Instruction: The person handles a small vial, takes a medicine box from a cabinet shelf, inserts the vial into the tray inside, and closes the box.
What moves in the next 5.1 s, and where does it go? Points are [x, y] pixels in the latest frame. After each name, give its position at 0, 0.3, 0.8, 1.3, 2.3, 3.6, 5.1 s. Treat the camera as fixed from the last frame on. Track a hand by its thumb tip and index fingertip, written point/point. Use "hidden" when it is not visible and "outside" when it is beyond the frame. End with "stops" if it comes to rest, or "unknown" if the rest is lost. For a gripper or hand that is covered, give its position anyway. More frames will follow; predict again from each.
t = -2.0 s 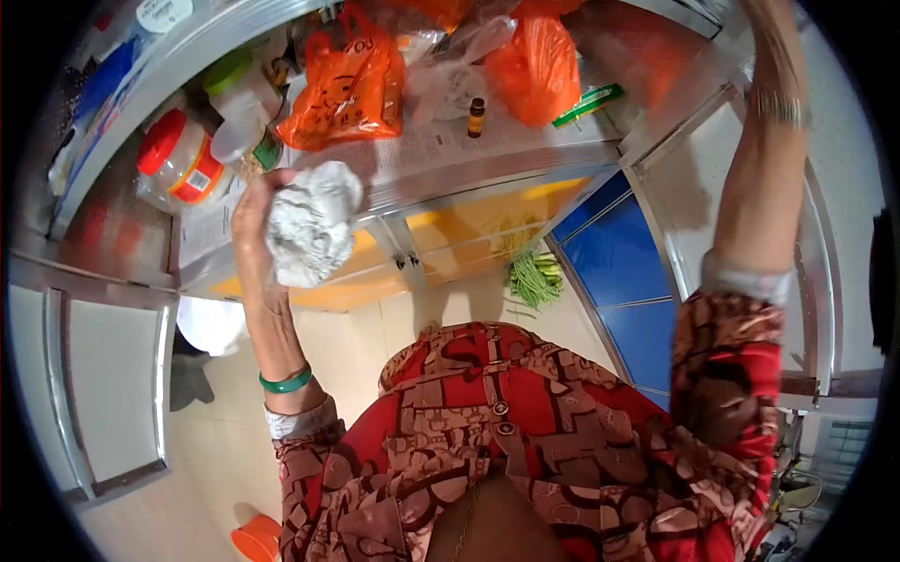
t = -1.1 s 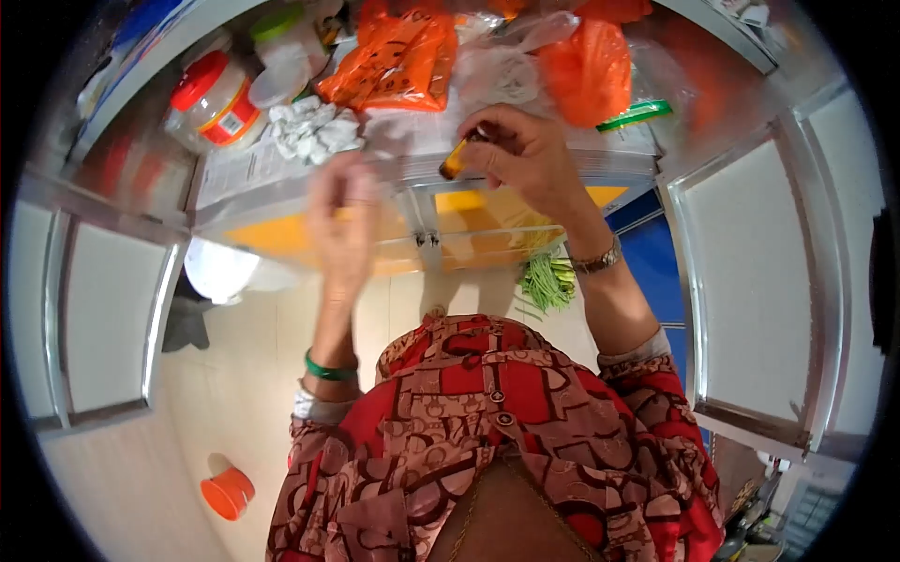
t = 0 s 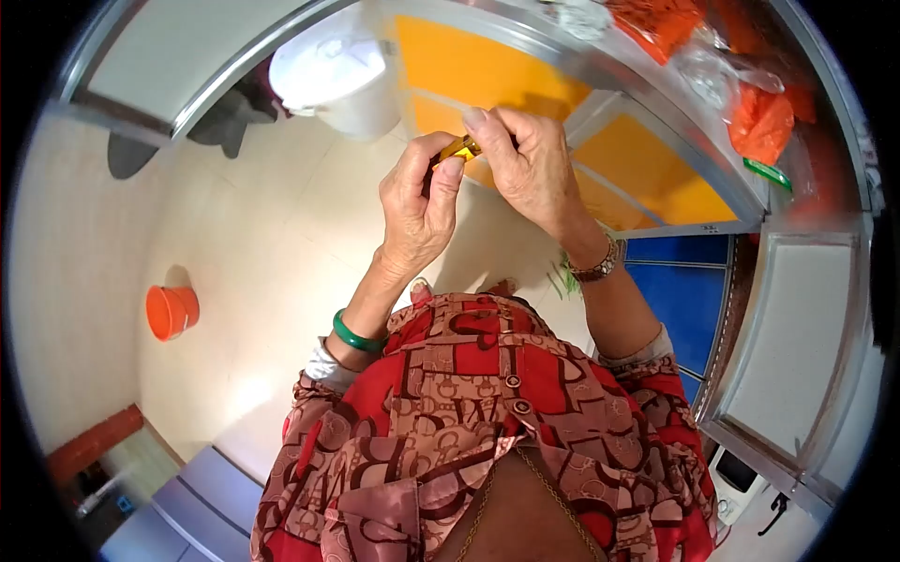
small amber vial with yellow label: [456, 152] [331, 185] [282, 233] [302, 244] [320, 243] [325, 268] [327, 292]
dark red vial cap: hidden hidden hidden [325, 226] [344, 223] [350, 246] hidden
left hand: [457, 154]/[454, 149] [313, 188]/[342, 195] [252, 209]/[293, 221] [283, 214]/[320, 235] [294, 218]/[338, 235] [305, 238]/[347, 260] [303, 259]/[342, 281]
right hand: [471, 120]/[487, 148] [320, 153]/[350, 172] [274, 213]/[301, 211] [278, 219]/[307, 232] [322, 251]/[333, 233] [320, 271]/[330, 257] [304, 274]/[335, 289]

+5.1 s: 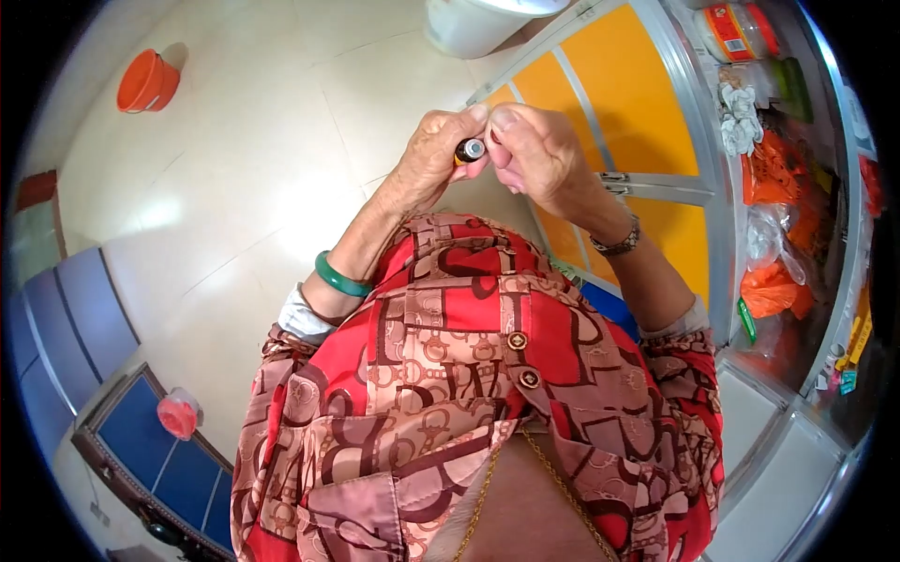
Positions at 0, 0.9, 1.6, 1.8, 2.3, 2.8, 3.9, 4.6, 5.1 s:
small amber vial with yellow label: [465, 153] [463, 120] [482, 116] [482, 117] [512, 119] [532, 129] [535, 132] [531, 126] [547, 144]
dark red vial cap: hidden [515, 104] hidden hidden hidden hidden hidden [588, 132] [599, 131]
left hand: [475, 104]/[488, 155] [452, 97]/[487, 121] [472, 99]/[496, 100] [478, 107]/[491, 100] [517, 140]/[511, 114] [538, 151]/[542, 122] [526, 149]/[535, 126] [531, 126]/[548, 110] [548, 137]/[564, 131]
right hand: [503, 121]/[505, 160] [540, 80]/[498, 106] [539, 96]/[516, 106] [530, 109]/[517, 118] [532, 121]/[530, 110] [561, 141]/[554, 125] [557, 142]/[546, 130] [597, 135]/[582, 116] [607, 138]/[595, 127]

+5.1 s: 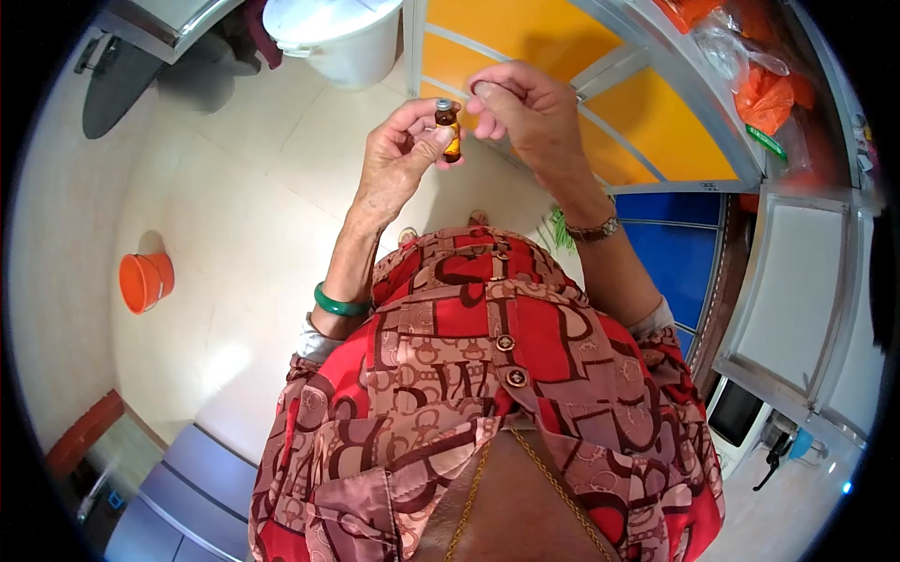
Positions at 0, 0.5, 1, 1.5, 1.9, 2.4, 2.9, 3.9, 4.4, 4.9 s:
small amber vial with yellow label: [449, 132] [457, 135] [451, 147] [438, 150] [442, 143] [446, 139] [432, 140] stops
dark red vial cap: [475, 89] [463, 110] hidden hidden hidden hidden hidden hidden hidden hidden
left hand: [443, 127]/[455, 109] [464, 152]/[462, 123] [465, 162]/[459, 136] [456, 156]/[449, 130] [459, 151]/[450, 129] [441, 128]/[458, 132] [420, 110]/[456, 129] [416, 107]/[442, 138] [410, 109]/[442, 133] [418, 112]/[445, 124]
right hand: [486, 89]/[471, 88] [479, 112]/[468, 107] [478, 118]/[470, 119] [456, 123]/[477, 145] [458, 123]/[475, 138] [454, 126]/[467, 122] [446, 139]/[450, 110] [434, 140]/[441, 114] [453, 106]/[454, 110] [448, 124]/[456, 115]

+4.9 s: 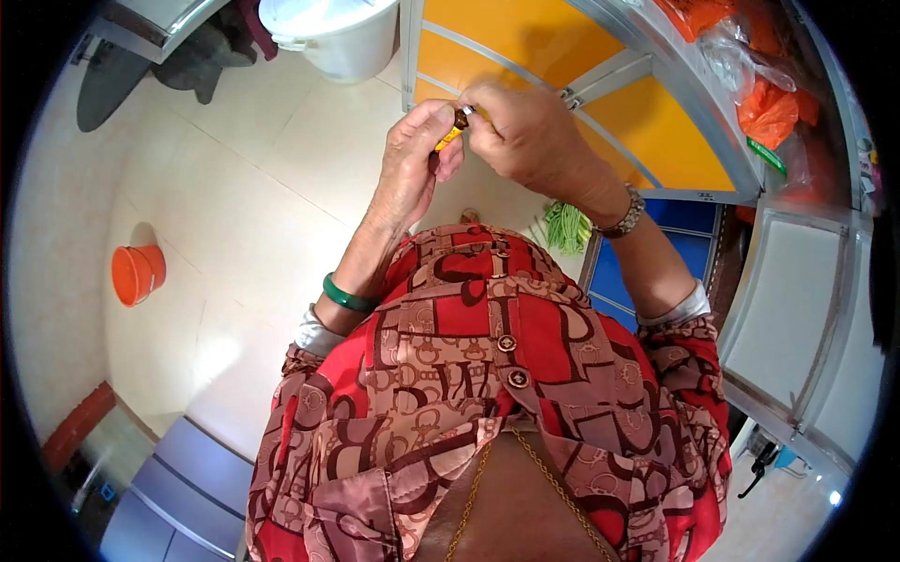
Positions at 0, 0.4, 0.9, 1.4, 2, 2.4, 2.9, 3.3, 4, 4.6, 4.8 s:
small amber vial with yellow label: [450, 133] [456, 127] [457, 118] [465, 119] [466, 119] [466, 123] [465, 123] [465, 119] [468, 122] [478, 127] [478, 129]
left hand: [444, 108]/[467, 121] [449, 107]/[471, 119] [443, 102]/[470, 97] [458, 117]/[469, 96] [461, 124]/[469, 98] [463, 129]/[471, 98] [456, 124]/[468, 93] [455, 122]/[468, 90] [456, 121]/[474, 98] [468, 128]/[483, 109] [467, 127]/[485, 112]
right hand: [472, 120]/[479, 113] [466, 133]/[481, 116] [475, 107]/[492, 96] [494, 89]/[470, 88] [493, 89]/[470, 71] [492, 91]/[465, 62] [493, 86]/[471, 61] [491, 87]/[479, 86] [494, 97]/[480, 92] [502, 104]/[488, 93] [504, 111]/[489, 100]

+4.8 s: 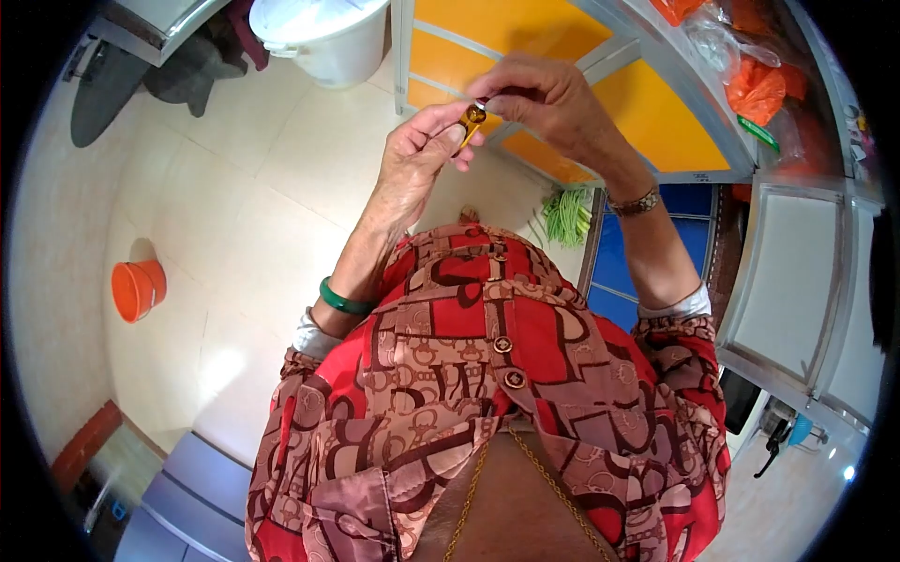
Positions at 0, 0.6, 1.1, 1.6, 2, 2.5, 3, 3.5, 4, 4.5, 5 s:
small amber vial with yellow label: [468, 126] [476, 129] [476, 130] [472, 131] [465, 126] [452, 131] [487, 135] [506, 114] [642, 115] [592, 82] [592, 55]
left hand: [457, 126]/[474, 109] [462, 127]/[482, 113] [463, 129]/[481, 114] [463, 129]/[478, 114] [458, 129]/[471, 116] [464, 135]/[472, 119] [485, 142]/[495, 124] [523, 114]/[526, 106] [636, 94]/[636, 94] [576, 76]/[585, 76] [581, 50]/[592, 48]
right hand: [494, 107]/[477, 96] [500, 105]/[486, 92] [500, 111]/[496, 103] [494, 111]/[491, 106] [484, 116]/[485, 116] [479, 121]/[485, 123] [495, 120]/[484, 126] [531, 97]/[546, 110] [668, 108]/[658, 98] [627, 86]/[614, 75] [619, 58]/[613, 52]

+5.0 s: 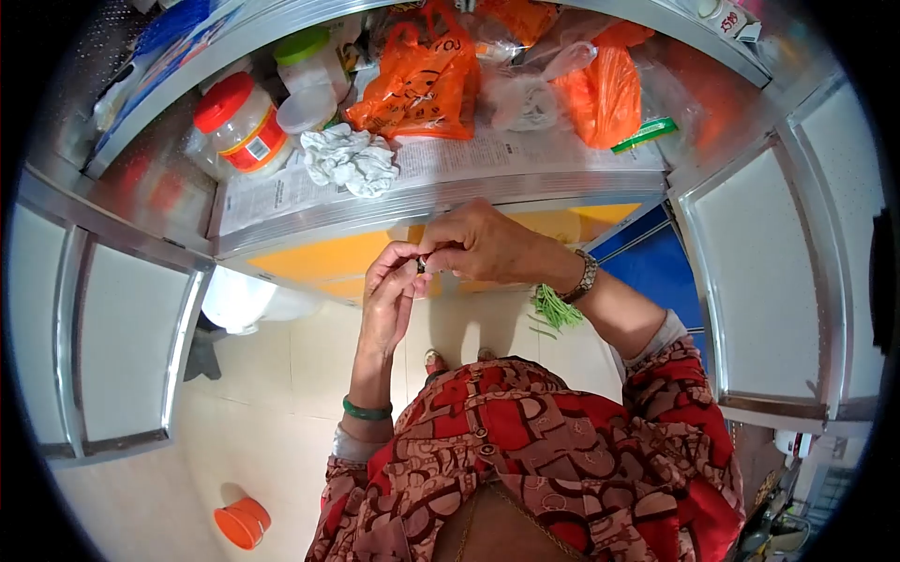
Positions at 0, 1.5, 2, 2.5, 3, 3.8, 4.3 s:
small amber vial with yellow label: [419, 267] [393, 237] [395, 254] [395, 268] [387, 287] [394, 283] [404, 276]
dark red vial cap: hidden [395, 223] [395, 243] [394, 259] [391, 274] [394, 266] [400, 273]
left hand: [413, 263]/[420, 249] [384, 248]/[389, 221] [388, 262]/[393, 235] [384, 271]/[395, 251] [368, 280]/[384, 268] [370, 267]/[392, 271] [385, 274]/[407, 267]
right hand: [434, 262]/[431, 252] [409, 221]/[392, 219] [404, 240]/[390, 240] [403, 260]/[392, 256] [401, 277]/[387, 272] [405, 273]/[391, 263] [411, 269]/[399, 263]

